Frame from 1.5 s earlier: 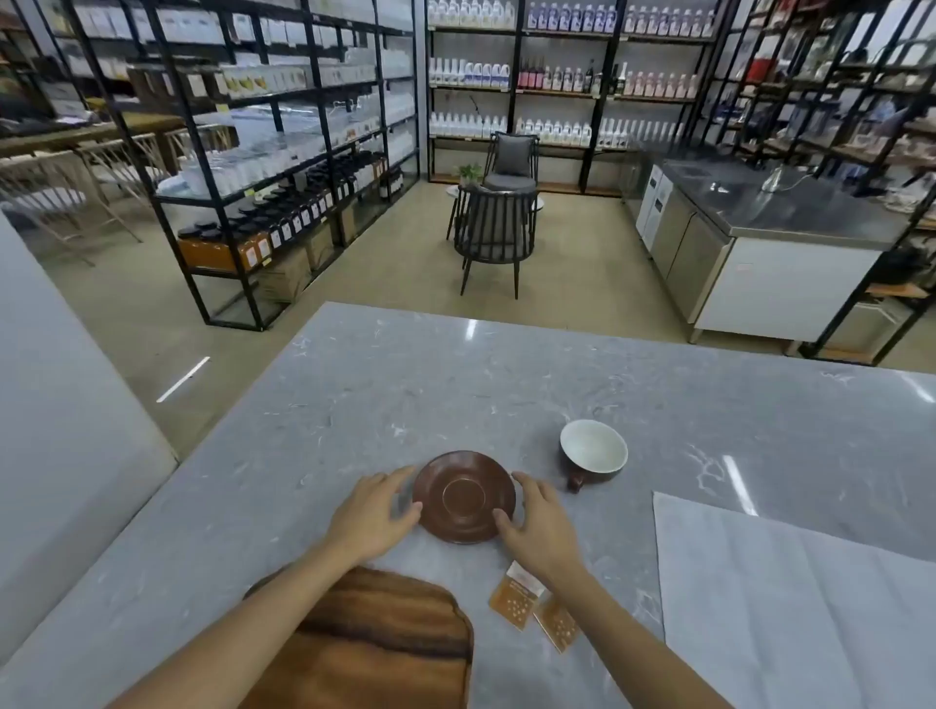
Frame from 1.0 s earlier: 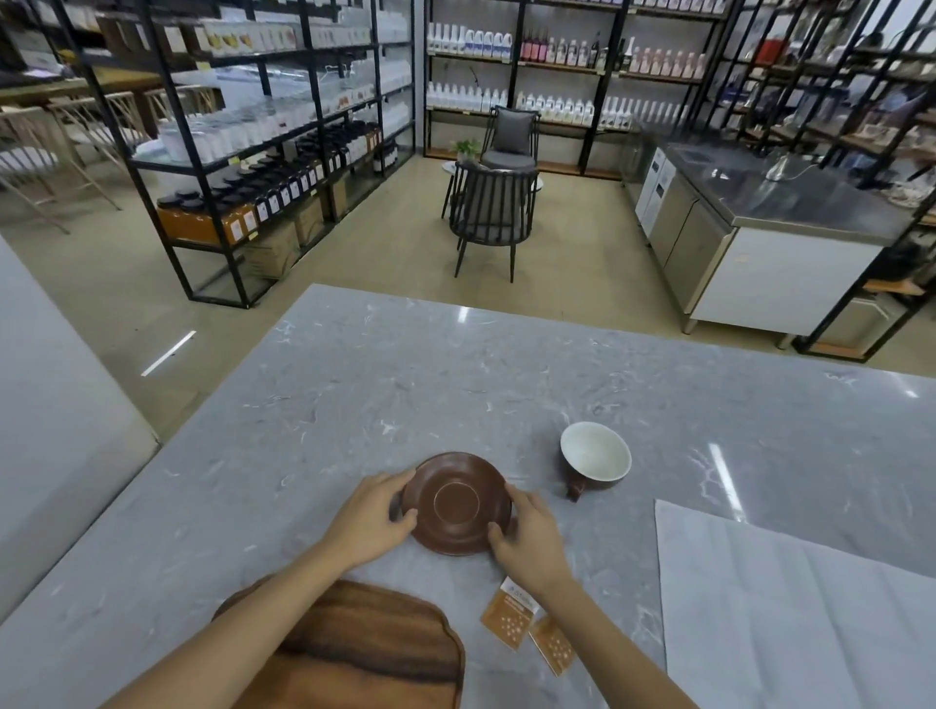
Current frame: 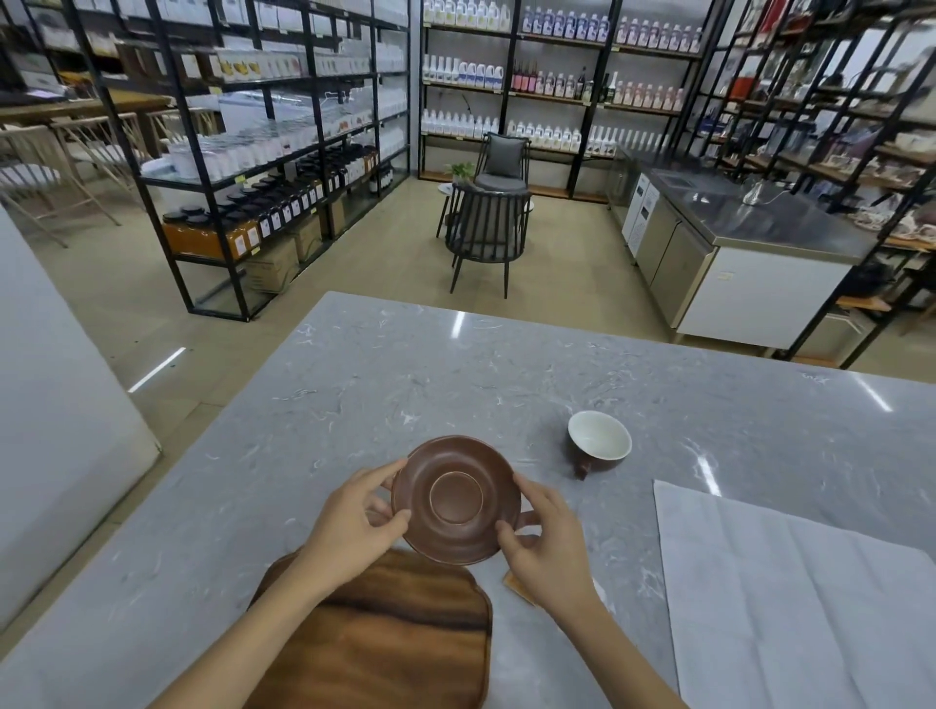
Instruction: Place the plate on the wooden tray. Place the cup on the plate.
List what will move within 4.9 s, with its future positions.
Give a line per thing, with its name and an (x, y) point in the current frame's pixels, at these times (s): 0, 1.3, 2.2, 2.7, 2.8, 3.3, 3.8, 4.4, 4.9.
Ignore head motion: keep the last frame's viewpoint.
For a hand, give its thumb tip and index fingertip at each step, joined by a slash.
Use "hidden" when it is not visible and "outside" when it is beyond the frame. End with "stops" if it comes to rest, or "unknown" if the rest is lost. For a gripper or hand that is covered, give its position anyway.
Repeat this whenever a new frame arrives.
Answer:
brown saucer plate: (456, 498) (401, 621) (399, 620) stops
left hand: (409, 512)/(409, 453) (325, 653)/(325, 590) (334, 697)/(316, 603) (334, 697)/(318, 603) (334, 693)/(317, 600) (330, 669)/(317, 587) (463, 502)/(470, 459) (570, 438)/(562, 405) (573, 453)/(583, 415)
right hand: (502, 528)/(507, 471) (432, 677)/(437, 635) outside/(406, 657) outside/(400, 665) outside/(401, 665) outside/(408, 650) (551, 568)/(551, 553) (600, 473)/(586, 477) (582, 460)/(561, 461)

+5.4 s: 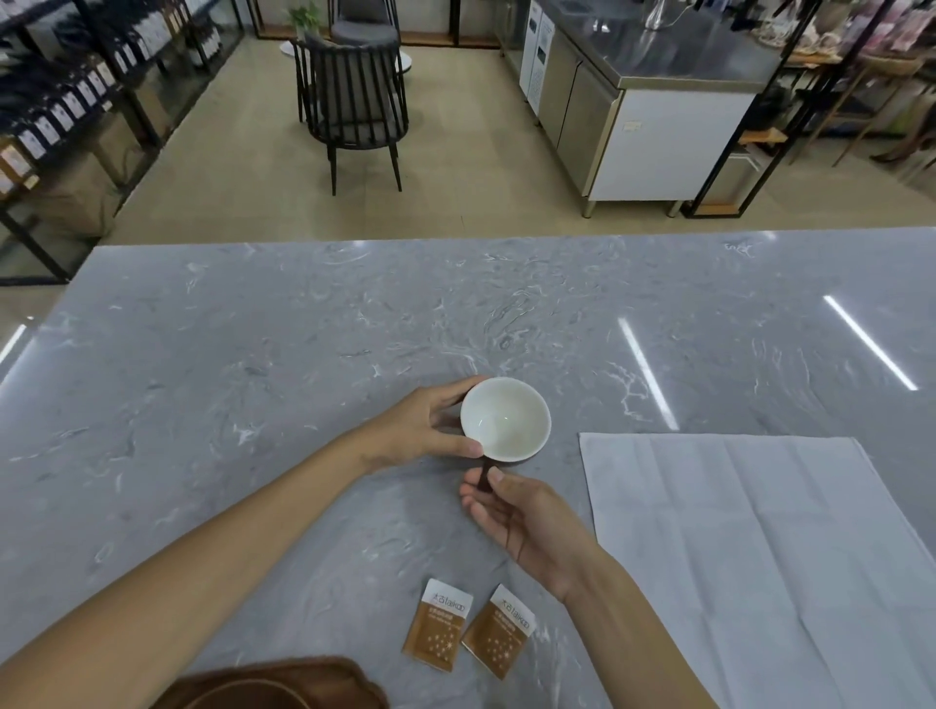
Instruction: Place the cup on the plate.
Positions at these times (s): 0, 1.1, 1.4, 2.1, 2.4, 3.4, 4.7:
brown cup with white inside: (505, 421) (313, 611) outside outside outside outside outside
left hand: (478, 456)/(494, 385) (272, 696)/(273, 546) outside/(152, 683) outside outside outside outside
right hand: (484, 474)/(460, 480) outside outside outside outside outside outside

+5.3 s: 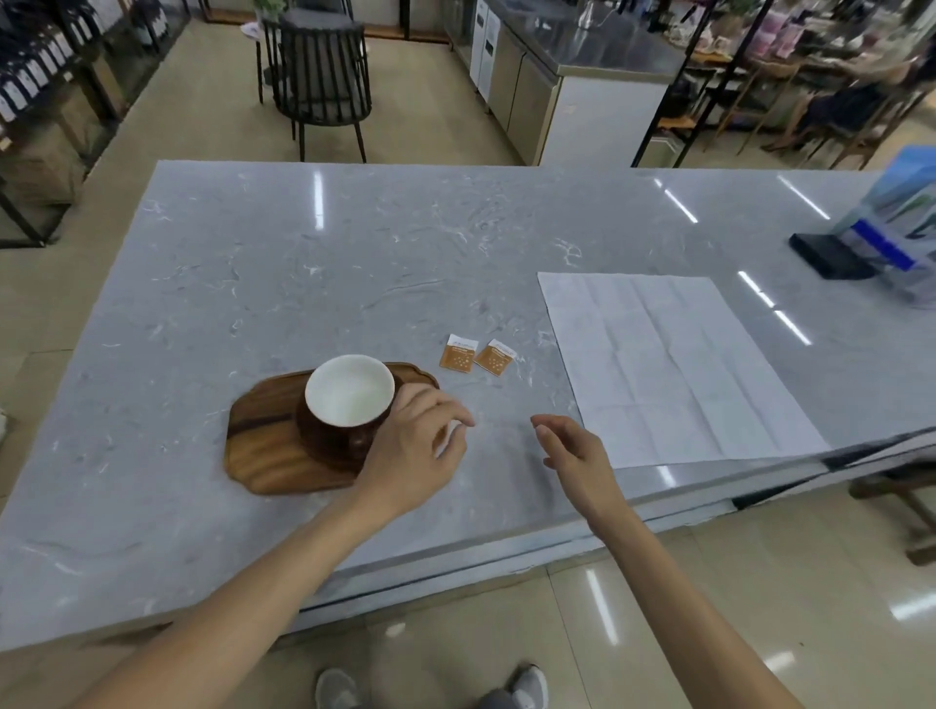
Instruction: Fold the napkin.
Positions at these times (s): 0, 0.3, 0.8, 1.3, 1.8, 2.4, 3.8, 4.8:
white napkin: (658, 358) (658, 358) (676, 363) (668, 379) (709, 392) (653, 370) (629, 371) (637, 271)
left hand: (459, 430)/(467, 427) (573, 454)/(577, 444) (600, 462)/(616, 454) (595, 471)/(618, 463) (632, 434)/(622, 429) (559, 326)/(569, 333) (541, 318)/(550, 315) (579, 236)/(581, 224)
right hand: (543, 428)/(531, 423) (637, 441)/(624, 435) (741, 467)/(734, 441) (833, 468)/(820, 459) (929, 409)/(923, 410) (808, 302)/(804, 296) (729, 297)/(736, 304) (782, 214)/(778, 210)

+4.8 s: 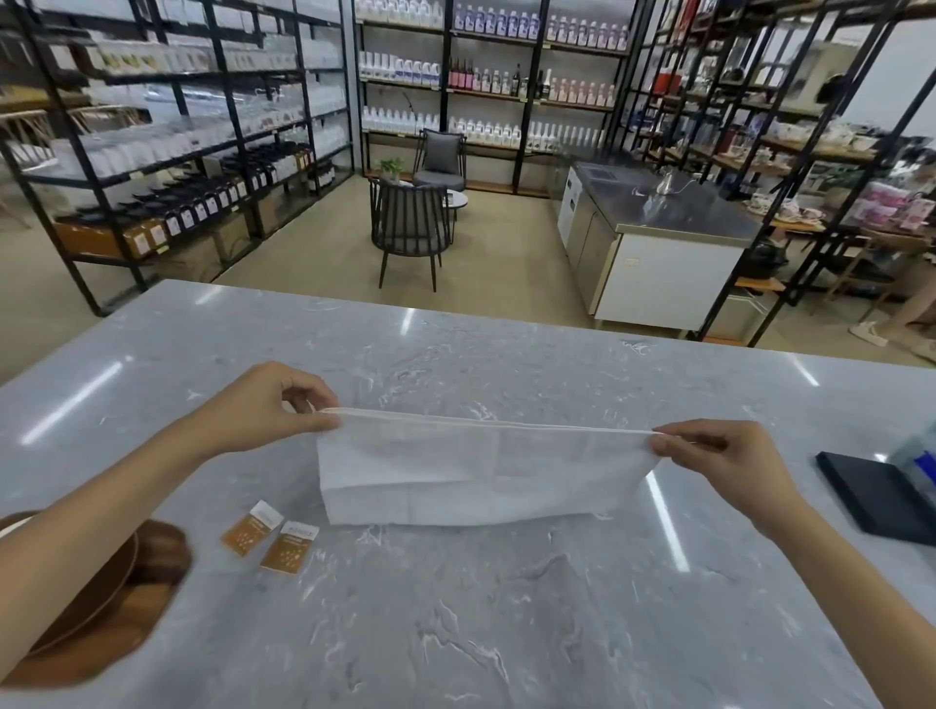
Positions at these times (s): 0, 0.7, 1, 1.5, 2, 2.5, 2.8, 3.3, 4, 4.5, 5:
white napkin: (486, 471) (458, 489) (451, 489) (444, 527) (471, 598) (474, 572) (470, 569) (468, 567) stops
left hand: (337, 425)/(340, 412) (311, 440)/(315, 427) (290, 439)/(302, 427) (268, 458)/(286, 446) (327, 485)/(338, 487) (358, 480)/(355, 485) (356, 477)/(358, 480) (350, 470)/(354, 472) (425, 556)/(435, 516) (373, 544)/(360, 500) (406, 562)/(409, 523)
right hand: (658, 441)/(656, 434) (644, 461)/(638, 453) (636, 467)/(629, 460) (667, 531)/(663, 525) (650, 543)/(649, 552) (613, 526)/(614, 527) (607, 524)/(609, 526) (600, 519)/(608, 528) (442, 553)/(457, 516) (593, 583)/(613, 551) (610, 613)/(640, 591)

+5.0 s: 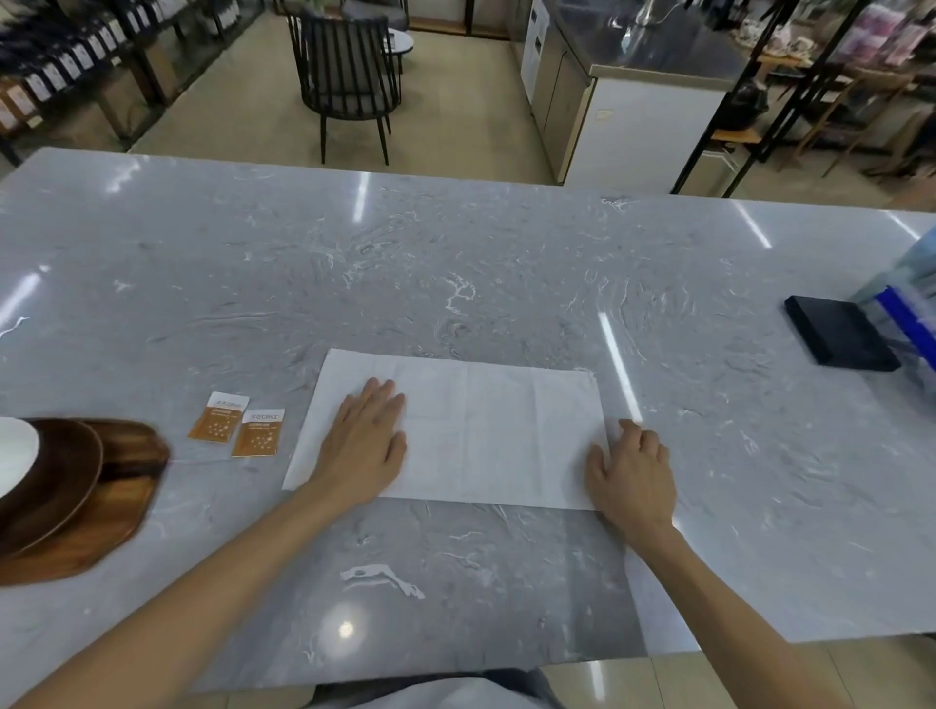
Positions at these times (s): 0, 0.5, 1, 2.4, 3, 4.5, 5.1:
white napkin: (456, 431) (454, 428) (478, 435) (458, 500) (451, 503) (446, 506) (465, 523)
left hand: (400, 430)/(398, 395) (598, 525)/(589, 492) (619, 493)/(624, 482) (355, 474)/(355, 479) (340, 481)/(338, 484) (427, 532)/(366, 499) (505, 665)/(458, 581)
right hand: (598, 454)/(625, 433) (608, 483)/(625, 462) (627, 469)/(609, 433) (493, 403)/(490, 392) (478, 399)/(475, 399) (486, 473)/(476, 428) (565, 616)/(539, 537)

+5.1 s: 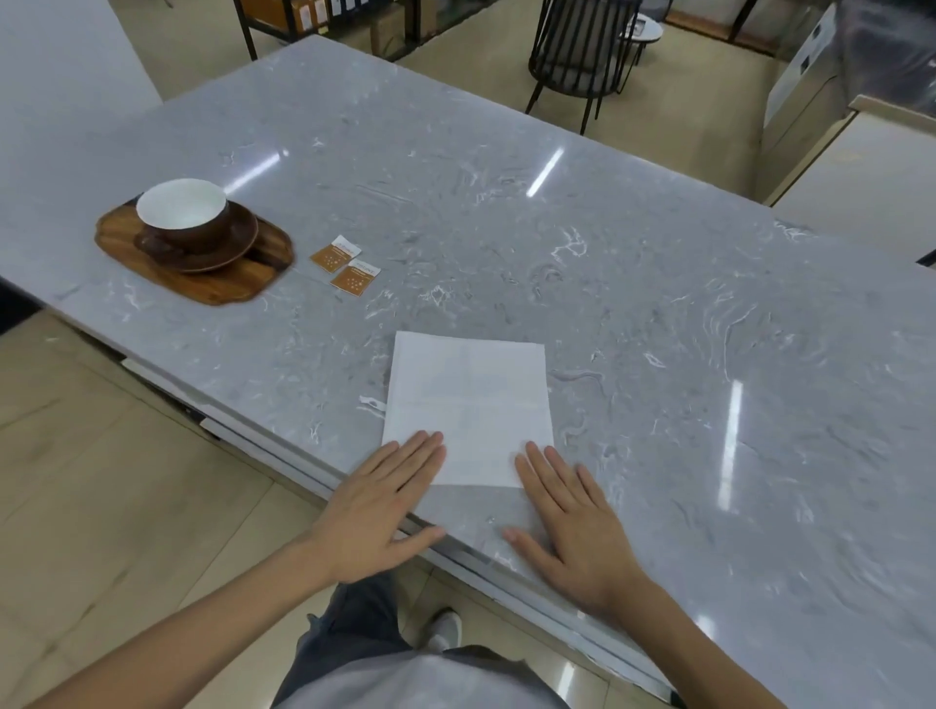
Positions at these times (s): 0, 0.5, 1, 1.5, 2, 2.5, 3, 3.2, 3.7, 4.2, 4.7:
white napkin: (468, 408) (468, 447) (466, 456) (465, 459) (456, 462) (447, 455) (447, 396) (444, 424) (444, 433) (451, 433) (443, 433)
left hand: (443, 527)/(440, 448) (400, 517)/(429, 494) (487, 589)/(499, 531) (525, 577)/(545, 542) (477, 539)/(507, 530) (368, 352)/(388, 341) (369, 329)/(382, 322) (364, 388)/(381, 378) (366, 478)/(377, 468) (443, 425)/(436, 379) (411, 431)/(393, 375)
right hand: (513, 526)/(525, 456) (509, 572)/(511, 525) (501, 567)/(499, 543) (563, 588)/(539, 555) (539, 522)/(532, 501) (568, 382)/(554, 380) (529, 340)/(526, 334) (542, 391)/(532, 380) (539, 477)/(528, 463) (464, 411)/(468, 374) (473, 435)/(505, 387)

